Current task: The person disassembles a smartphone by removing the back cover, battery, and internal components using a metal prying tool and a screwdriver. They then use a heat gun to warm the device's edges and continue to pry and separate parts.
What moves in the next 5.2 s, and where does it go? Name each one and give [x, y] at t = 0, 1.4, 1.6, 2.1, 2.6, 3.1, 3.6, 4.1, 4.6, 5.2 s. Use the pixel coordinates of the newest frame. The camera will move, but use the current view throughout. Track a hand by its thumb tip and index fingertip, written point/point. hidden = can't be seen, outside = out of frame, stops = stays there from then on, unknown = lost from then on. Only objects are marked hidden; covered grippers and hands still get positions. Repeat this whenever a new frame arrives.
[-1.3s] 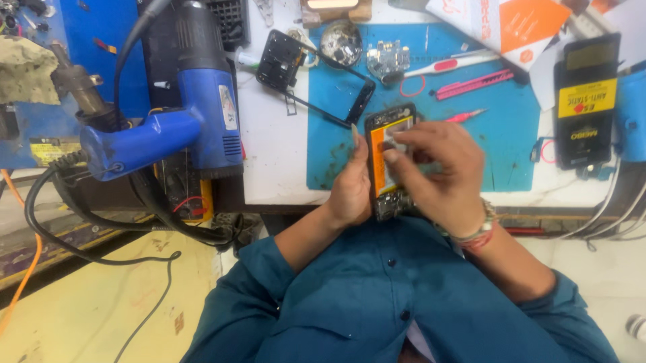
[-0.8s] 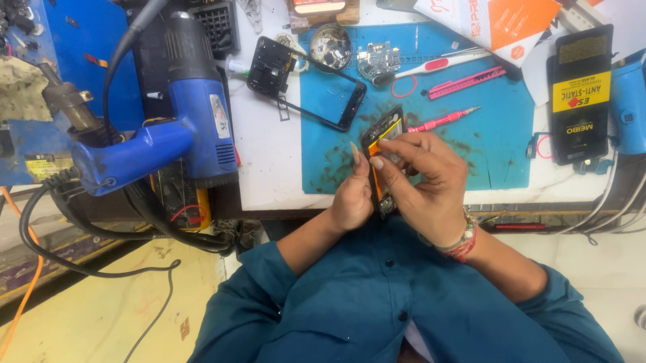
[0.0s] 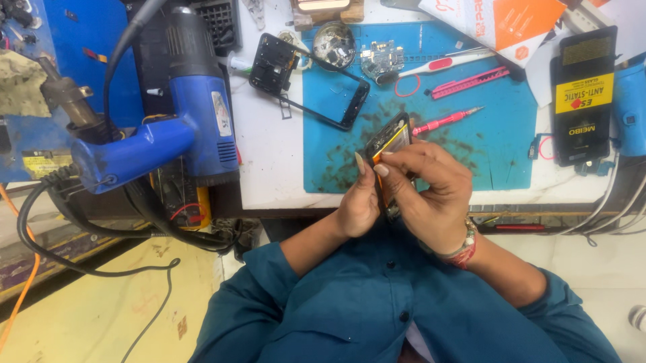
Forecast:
smartphone chassis: [390, 161] [391, 163] [389, 159] [391, 165] [389, 168] [392, 167] [381, 150] [365, 138] [370, 138] [374, 152]
white phone battery with orange tab: [394, 149] [395, 153] [394, 150] [396, 161] [392, 164] [394, 160] [384, 148] [369, 138] [366, 137] [378, 149]
left hand: [365, 161]/[407, 151] [364, 171]/[408, 148] [368, 164]/[410, 156] [368, 170]/[405, 174] [360, 166]/[407, 147] [368, 181]/[411, 144] [356, 159]/[397, 117] [330, 153]/[369, 93] [365, 160]/[372, 98] [354, 159]/[385, 116]
right hand: [383, 168]/[389, 154] [388, 173]/[396, 156] [384, 171]/[389, 163] [394, 163]/[415, 141] [404, 170]/[433, 163] [396, 171]/[423, 157] [385, 177]/[409, 171] [380, 192]/[384, 180] [372, 195]/[365, 179] [373, 183]/[378, 174]

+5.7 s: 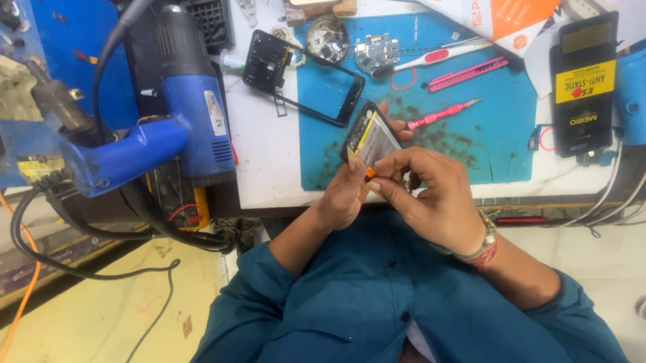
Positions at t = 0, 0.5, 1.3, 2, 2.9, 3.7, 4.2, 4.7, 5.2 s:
smartphone chassis: [374, 147] [375, 147] [378, 151] [367, 144] [358, 139] [366, 147] [371, 155] [385, 192] [382, 221]
white phone battery with orange tab: [378, 145] [380, 146] [378, 148] [363, 144] [358, 139] [359, 142] [369, 153] [387, 183] [414, 210]
left hand: [354, 156]/[383, 106] [354, 164]/[381, 108] [360, 168]/[385, 112] [343, 164]/[367, 101] [321, 158]/[348, 91] [329, 162]/[364, 102] [375, 182]/[381, 115] [385, 211]/[408, 153] [374, 211]/[397, 181]
right hand: [376, 182]/[384, 169] [380, 179]/[393, 155] [379, 177]/[397, 165] [375, 181]/[392, 165] [364, 182]/[368, 156] [377, 174]/[381, 149] [380, 205]/[388, 187] [383, 234]/[396, 233] [422, 236]/[445, 250]

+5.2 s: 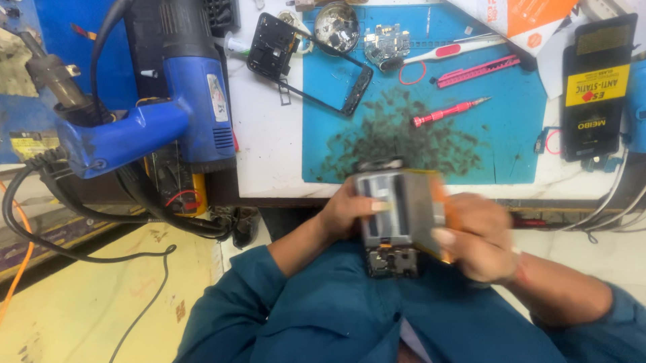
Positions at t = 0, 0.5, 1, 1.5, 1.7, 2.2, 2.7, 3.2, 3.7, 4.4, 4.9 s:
smartphone chassis: [386, 218] [382, 168] [388, 184] [353, 160] [360, 153] [389, 121] [391, 154] [369, 150] [376, 186] [301, 155] [348, 147]
white phone battery with orange tab: [426, 212] [425, 139] [435, 170] [580, 156] [485, 162] [494, 154] stops
clear adhesive film with black strips: [384, 207] [376, 157] [389, 175] [349, 152] [355, 148] [375, 123] [383, 173] [379, 151] [396, 171] hidden hidden
left hand: [379, 207]/[403, 177] [392, 175]/[403, 163] [395, 179]/[407, 168] [356, 154]/[361, 136] [363, 143]/[371, 117] [329, 176]/[350, 154] [347, 133]/[413, 137] [347, 176]/[372, 104] [395, 225]/[370, 158] [245, 171]/[313, 104] [285, 116]/[377, 100]
right hand: [427, 236]/[449, 251] [440, 173]/[459, 154] [449, 168]/[417, 156] [548, 169]/[549, 164] [480, 184]/[484, 153] [428, 148]/[415, 138] [426, 133]/[435, 109] [370, 174]/[373, 167] [419, 143]/[427, 149] [638, 82]/[623, 79] [640, 65]/[627, 53]

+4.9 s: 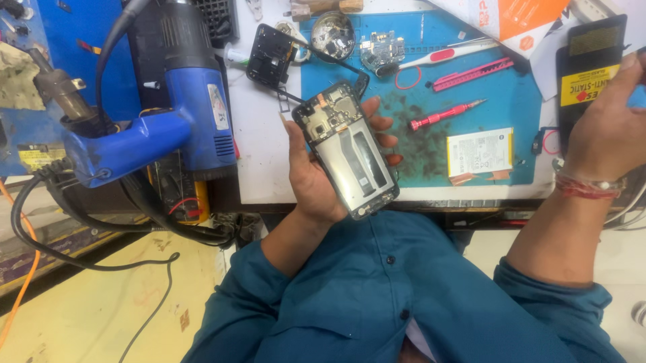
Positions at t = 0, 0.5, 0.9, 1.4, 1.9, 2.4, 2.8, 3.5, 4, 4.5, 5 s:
smartphone chassis: [345, 151] [369, 161] [375, 169] [381, 174] [378, 171] [366, 164] [309, 109] [350, 157] [373, 181] [374, 184] [383, 194]
phone display panel with flex cable: hidden hidden hidden hidden hidden hidden hidden [349, 156] [373, 181] [374, 184] [383, 194]
pink utility knife: [471, 74] [471, 74] [471, 74] [471, 74] [471, 74] [471, 74] [471, 74] [471, 74] [487, 68] [524, 111] [498, 187]
left hand: [284, 123]/[372, 106] [318, 132]/[398, 122] [336, 146]/[393, 135] [351, 152]/[394, 153] [344, 144]/[402, 134] [324, 135]/[389, 121] [247, 92]/[329, 62] [282, 124]/[378, 119] [326, 138]/[407, 149] [325, 143]/[409, 157] [337, 159]/[417, 162]
right hand: [626, 68]/[614, 56] [398, 158]/[406, 155] [384, 161]/[392, 153] [389, 169]/[405, 163] [390, 172]/[402, 170] [388, 184]/[399, 196] [386, 221]/[400, 223] [391, 184]/[386, 170] [503, 78]/[492, 64] [482, 97]/[490, 93] [438, 162]/[442, 150]

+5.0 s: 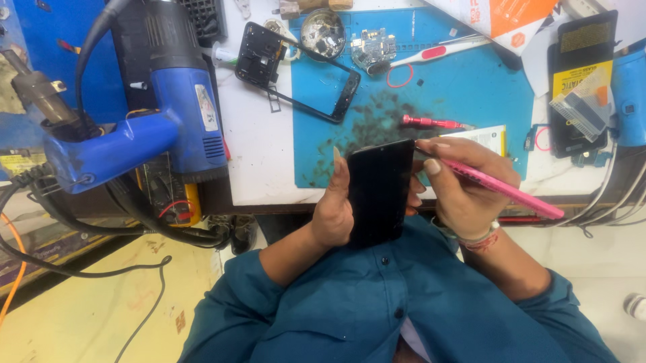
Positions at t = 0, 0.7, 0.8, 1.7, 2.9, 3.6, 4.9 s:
smartphone chassis: [380, 194] [377, 199] [376, 200] [385, 189] [413, 150] [412, 153] [395, 153]
phone display panel with flex cable: [380, 194] [377, 199] [376, 200] [384, 193] [406, 162] [406, 162] [380, 167]
pink utility knife: [495, 185] [484, 194] [492, 176] [505, 173] [523, 173] [516, 198] [478, 198]
left hand: [332, 159]/[412, 161] [335, 172]/[413, 167] [333, 174]/[411, 173] [421, 207]/[371, 169] [423, 148]/[401, 140] [425, 153]/[402, 136] [417, 157]/[376, 148]
right hand: [434, 160]/[438, 148] [425, 157]/[430, 152] [428, 155]/[431, 148] [444, 174]/[446, 166] [452, 161]/[462, 152] [454, 173]/[466, 165] [413, 167]/[425, 162]

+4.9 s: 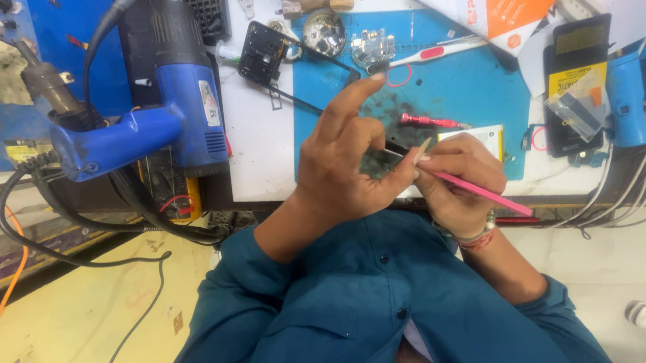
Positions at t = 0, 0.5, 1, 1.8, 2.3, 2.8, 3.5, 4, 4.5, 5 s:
smartphone chassis: [394, 148] [374, 122] [369, 120] [396, 138] [440, 117] [432, 117] [423, 130] [423, 130] [415, 129] [369, 120]
phone display panel with flex cable: [380, 161] [356, 139] [350, 143] [363, 178] [308, 168] [340, 206] [305, 171] [465, 106] [588, 55] [547, 49]
pink utility knife: [474, 189] [458, 165] [500, 170] [454, 165] [552, 103] [531, 116] [491, 133] [580, 88] outside [580, 32]
left hand: [415, 151]/[375, 142] [391, 140]/[372, 125] [381, 141]/[371, 114] [395, 189]/[382, 127] [267, 203]/[264, 133] [366, 270]/[325, 193] [231, 229]/[235, 130] [416, 171]/[384, 106] [406, 140]/[396, 127] [374, 141]/[394, 103]
right hand: [412, 163]/[424, 158] [397, 153]/[409, 145] [446, 143]/[433, 134] [429, 137]/[433, 135] [512, 109]/[503, 123] [496, 107]/[485, 115] [469, 117]/[480, 111] [581, 110]/[590, 124] [609, 49]/[624, 46] [586, 46]/[597, 28]

